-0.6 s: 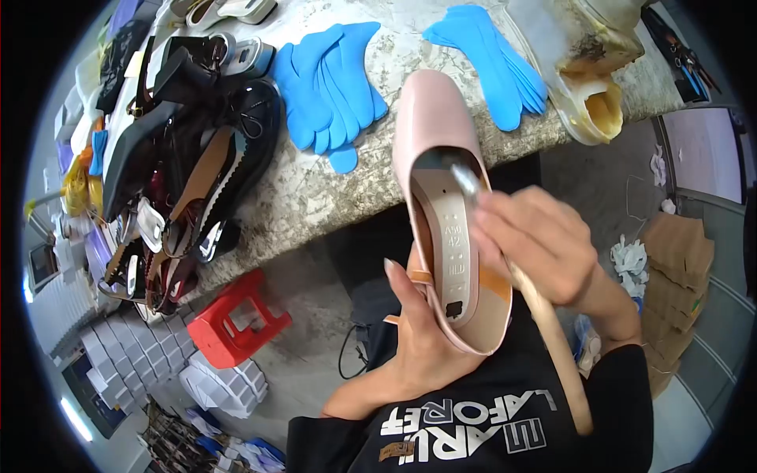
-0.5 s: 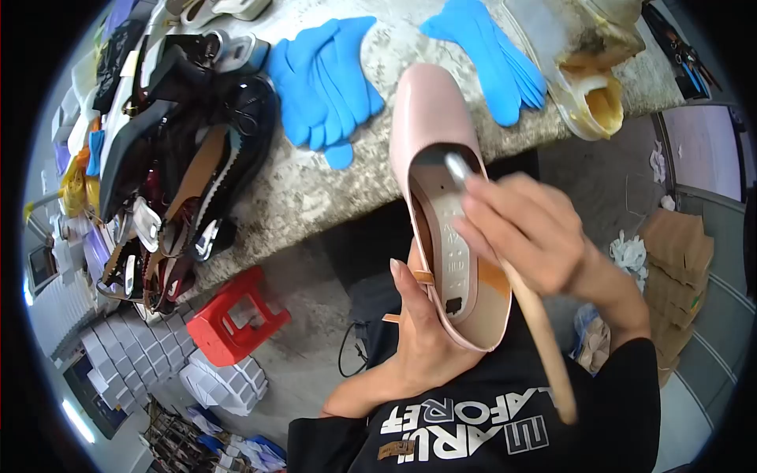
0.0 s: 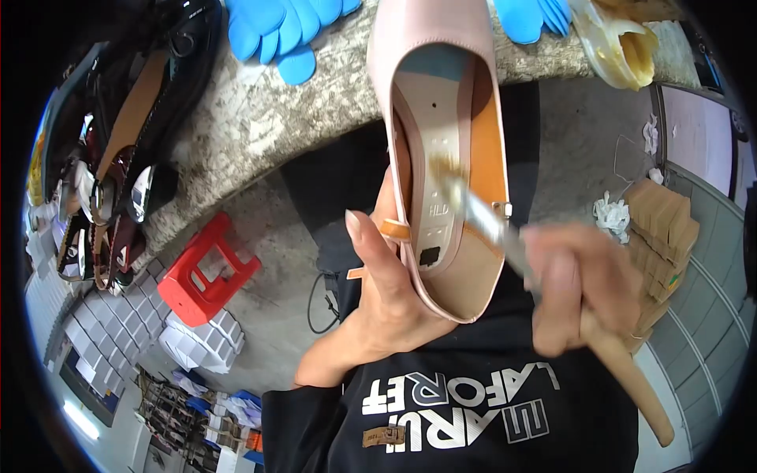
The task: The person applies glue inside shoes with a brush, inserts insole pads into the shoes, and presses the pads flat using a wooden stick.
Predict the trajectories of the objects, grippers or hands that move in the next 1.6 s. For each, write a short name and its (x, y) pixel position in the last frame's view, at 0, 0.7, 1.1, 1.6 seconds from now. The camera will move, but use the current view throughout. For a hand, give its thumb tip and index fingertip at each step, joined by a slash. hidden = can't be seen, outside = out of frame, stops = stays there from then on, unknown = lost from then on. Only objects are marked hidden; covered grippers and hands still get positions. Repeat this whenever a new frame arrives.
pink shoe: (440, 136) (390, 152) (366, 137) (407, 129)
glue brush with wooden handle: (556, 298) (518, 84) hidden outside
left hand: (481, 282)/(388, 142) (442, 285)/(238, 138) (429, 301)/(221, 186) (485, 287)/(294, 176)
right hand: (541, 255)/(543, 262) (428, 61)/(475, 101) unknown

